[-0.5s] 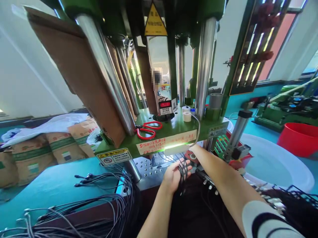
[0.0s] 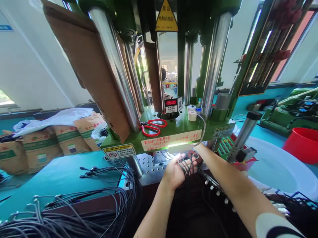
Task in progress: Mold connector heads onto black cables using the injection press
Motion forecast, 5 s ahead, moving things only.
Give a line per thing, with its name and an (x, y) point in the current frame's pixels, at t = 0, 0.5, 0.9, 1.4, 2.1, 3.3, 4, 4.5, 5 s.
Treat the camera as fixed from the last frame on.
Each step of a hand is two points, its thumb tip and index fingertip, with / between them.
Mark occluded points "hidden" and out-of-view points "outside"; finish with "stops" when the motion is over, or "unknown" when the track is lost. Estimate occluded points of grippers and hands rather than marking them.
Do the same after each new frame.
slotted metal fixture bar: hidden (174, 161) (184, 152) (186, 166) (245, 209) hidden hidden hidden hidden
slotted metal fixture bar: (215, 184) (215, 184) (215, 184) (215, 184) (215, 184) hidden (179, 153) (173, 151) hidden
bunch of black cables: (186, 167) (199, 196) outside hidden hidden hidden hidden hidden hidden
bunch of black cables: (210, 202) (210, 202) (210, 202) (210, 202) (210, 202) (190, 164) (188, 173) (188, 171) (188, 170)
left hand: (181, 154)/(187, 154) (197, 181)/(202, 189) outside unknown

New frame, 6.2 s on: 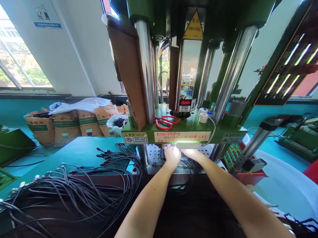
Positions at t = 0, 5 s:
bunch of black cables: (191, 172) (191, 180)
right hand: (177, 144)/(178, 143) outside

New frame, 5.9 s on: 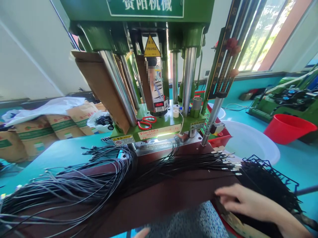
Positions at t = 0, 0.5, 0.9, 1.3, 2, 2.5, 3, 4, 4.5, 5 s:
bunch of black cables: hidden hidden hidden hidden (203, 191) (215, 166) (223, 161) (234, 167) (243, 190) (239, 189)
right hand: (224, 199)/(218, 197) (175, 142)/(176, 142) (198, 145)/(195, 146) (218, 158)/(211, 150) (210, 171)/(202, 164) (229, 166)/(228, 161) (250, 157)/(252, 160) (253, 157)/(253, 162) (238, 179)/(230, 183) (234, 180)/(229, 181)

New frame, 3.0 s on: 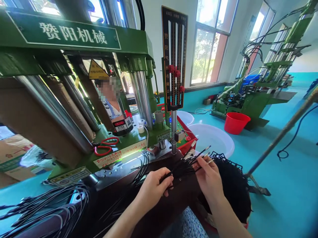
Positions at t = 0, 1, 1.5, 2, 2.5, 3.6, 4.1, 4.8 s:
bunch of black cables: (181, 167) (191, 170) (201, 189) (200, 189) (195, 186) (178, 211) (172, 203) (156, 202)
left hand: (173, 176)/(172, 184) (173, 183)/(177, 173) (178, 189)/(180, 191) (166, 176)/(167, 174) (169, 182)/(169, 182) (179, 192)/(183, 197) (170, 185)/(176, 193) (159, 183)/(160, 190)
right hand: (199, 158)/(202, 160) (202, 156)/(203, 161) (197, 180)/(191, 187) (196, 181)/(193, 184) (194, 177)/(189, 174) (165, 186)/(154, 184) (161, 185)/(150, 179) (176, 174)/(173, 176)

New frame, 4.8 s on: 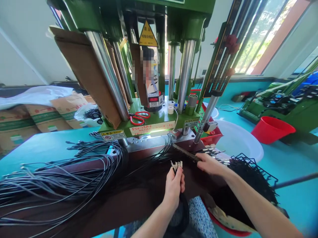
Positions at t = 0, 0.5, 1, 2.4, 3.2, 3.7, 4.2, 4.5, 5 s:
slotted metal fixture bar: (187, 153) (196, 158) hidden (195, 158) (190, 158) (188, 157) (187, 159) stops
bunch of black cables: (178, 180) (190, 183) (190, 183) (181, 180) (182, 179) (184, 180) (184, 182) stops
left hand: (183, 166)/(182, 171) (201, 174)/(195, 178) (199, 174)/(194, 177) (183, 157)/(181, 164) (184, 158)/(183, 164) (185, 161)/(183, 167) (182, 162)/(180, 166) (173, 158)/(173, 162) (181, 158)/(177, 164)

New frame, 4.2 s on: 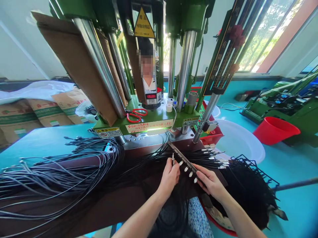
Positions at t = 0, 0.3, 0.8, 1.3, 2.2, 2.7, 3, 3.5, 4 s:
slotted metal fixture bar: (184, 159) (185, 158) (183, 159) (185, 157) (181, 161) (193, 154) (178, 147) (175, 144) (175, 144)
bunch of black cables: (180, 182) (178, 184) (180, 184) (181, 183) (179, 187) (186, 178) (179, 167) (175, 158) (175, 158)
left hand: (180, 161)/(177, 165) (170, 158)/(170, 161) (178, 158)/(174, 163) (170, 151)/(172, 157) (173, 155)/(169, 167) (175, 165)/(175, 162) (159, 152)/(160, 156) (155, 152)/(158, 155) (155, 152)/(157, 154)
right hand: (195, 171)/(188, 164) (197, 170)/(190, 163) (196, 171)/(189, 165) (197, 169)/(190, 163) (194, 174)/(187, 166) (205, 165)/(201, 159) (188, 148)/(184, 149) (163, 122)/(161, 123) (154, 123)/(154, 122)

